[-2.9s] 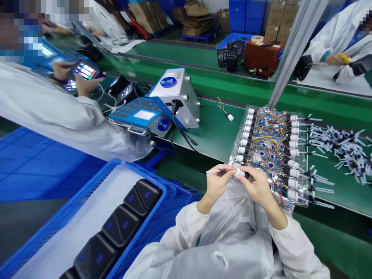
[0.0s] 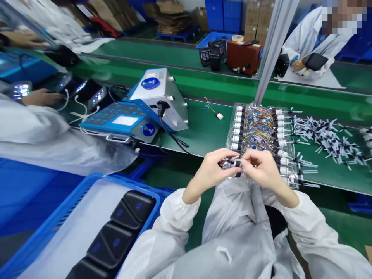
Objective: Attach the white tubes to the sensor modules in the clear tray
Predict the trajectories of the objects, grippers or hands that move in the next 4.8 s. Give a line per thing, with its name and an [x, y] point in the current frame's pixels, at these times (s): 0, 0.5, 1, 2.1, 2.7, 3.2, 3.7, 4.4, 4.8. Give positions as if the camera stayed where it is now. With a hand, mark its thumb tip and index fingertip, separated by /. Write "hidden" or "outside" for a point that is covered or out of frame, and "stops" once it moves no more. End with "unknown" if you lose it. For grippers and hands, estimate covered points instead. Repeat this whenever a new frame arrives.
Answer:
white tube with black connector: [234, 161] [209, 160] [209, 163] [214, 164] [213, 165] [215, 166] [215, 167] [214, 167] [212, 171]
left hand: [238, 167]/[239, 156] [210, 156]/[220, 153] [227, 165]/[226, 159] [230, 161]/[230, 160] [230, 162]/[228, 162] [230, 166]/[231, 164] [230, 166]/[229, 165] [229, 167]/[230, 166] [228, 168]/[232, 166]
right hand: [242, 163]/[246, 170] [226, 164]/[227, 159] [228, 160]/[228, 161] [235, 166]/[233, 158] [233, 166]/[232, 159] [234, 167]/[231, 161] stops

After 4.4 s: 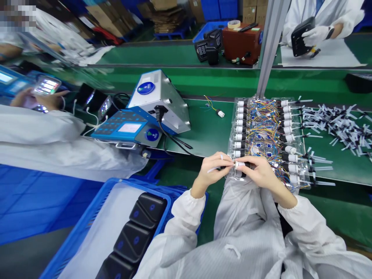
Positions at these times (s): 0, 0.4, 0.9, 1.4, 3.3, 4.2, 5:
white tube with black connector: hidden hidden hidden hidden hidden [216, 142] [220, 149]
white cylindrical sensor module: hidden hidden hidden hidden [242, 156] [236, 153] [234, 149]
left hand: [232, 168]/[233, 167] [230, 169]/[235, 167] [232, 168]/[229, 160] [234, 168]/[232, 166] [200, 154]/[203, 150] [227, 145]/[225, 144] [231, 149]/[228, 148]

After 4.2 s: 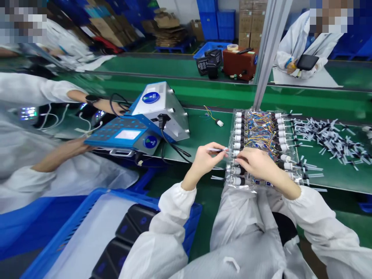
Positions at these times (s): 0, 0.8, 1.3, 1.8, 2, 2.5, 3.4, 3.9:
white tube with black connector: [217, 150] [220, 157] [220, 158] [219, 160] [218, 160] [217, 163] [221, 161] [218, 163]
left hand: [227, 153]/[225, 152] [230, 158]/[228, 156] [229, 158]/[227, 158] [231, 160]/[228, 160] [231, 161]/[229, 160] [231, 164]/[231, 161] [231, 164]/[233, 163] [206, 149]/[211, 152]
right hand: [237, 162]/[237, 163] [235, 161]/[232, 155] [233, 162]/[233, 157] [233, 162]/[231, 158] [233, 163]/[231, 158] [234, 164]/[231, 160] [234, 163]/[230, 160] [325, 149]/[330, 156]

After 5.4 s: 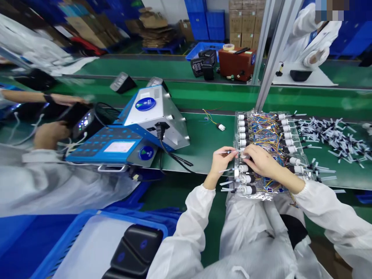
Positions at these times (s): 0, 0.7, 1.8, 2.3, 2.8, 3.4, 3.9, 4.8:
white tube with black connector: [227, 153] [225, 159] [227, 159] [227, 161] [232, 159] [228, 159] stops
white tube with black connector: hidden hidden hidden hidden hidden [350, 156] [287, 132] [227, 142]
left hand: [237, 151]/[235, 150] [239, 154]/[237, 154] [241, 158]/[240, 158] [241, 159]/[241, 158] [241, 162]/[241, 157] [213, 150]/[215, 143] [267, 153]/[262, 126] [235, 143]/[234, 142]
right hand: [245, 159]/[242, 155] [243, 157]/[239, 152] [244, 159]/[240, 155] [244, 159]/[239, 155] [296, 156]/[293, 146] [346, 154]/[346, 156] [292, 136]/[291, 133] [246, 151]/[240, 150]

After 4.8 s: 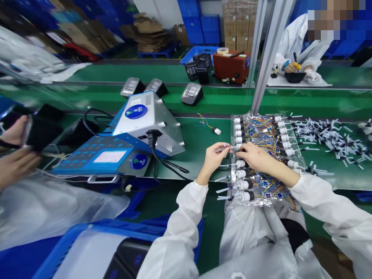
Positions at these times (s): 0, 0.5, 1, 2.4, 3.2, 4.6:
white tube with black connector: [223, 148] [227, 153] [227, 154] [227, 158] [228, 158] hidden
left hand: [231, 148]/[230, 147] [234, 152]/[235, 152] [235, 153]/[234, 150] [236, 157]/[237, 156] [235, 157]/[238, 157] [254, 149]/[252, 138]
right hand: [242, 156]/[236, 156] [241, 153]/[238, 148] [241, 153]/[237, 149] [239, 157]/[235, 153] [239, 157]/[235, 154] [253, 141]/[254, 141]

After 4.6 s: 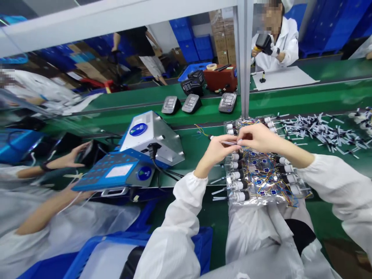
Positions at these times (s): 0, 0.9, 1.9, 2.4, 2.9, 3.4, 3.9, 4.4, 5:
white tube with black connector: [231, 143] [220, 145] [220, 147] stops
white tube with black connector: hidden hidden hidden hidden hidden hidden [327, 140] [291, 134] [219, 135]
left hand: [239, 149]/[238, 139] [227, 146]/[223, 145] [226, 146]/[220, 148] [227, 147]/[222, 150] [226, 148]/[222, 149] [227, 149]/[223, 149] [217, 145]/[220, 141] [223, 138]/[219, 128] [225, 136]/[226, 133]
right hand: [237, 142]/[239, 142] [231, 149]/[229, 146] [229, 147]/[227, 145] [229, 149]/[227, 147] [229, 150]/[227, 147] [229, 151]/[227, 148] [322, 135]/[332, 137] [292, 133]/[295, 139] [231, 142]/[228, 143]

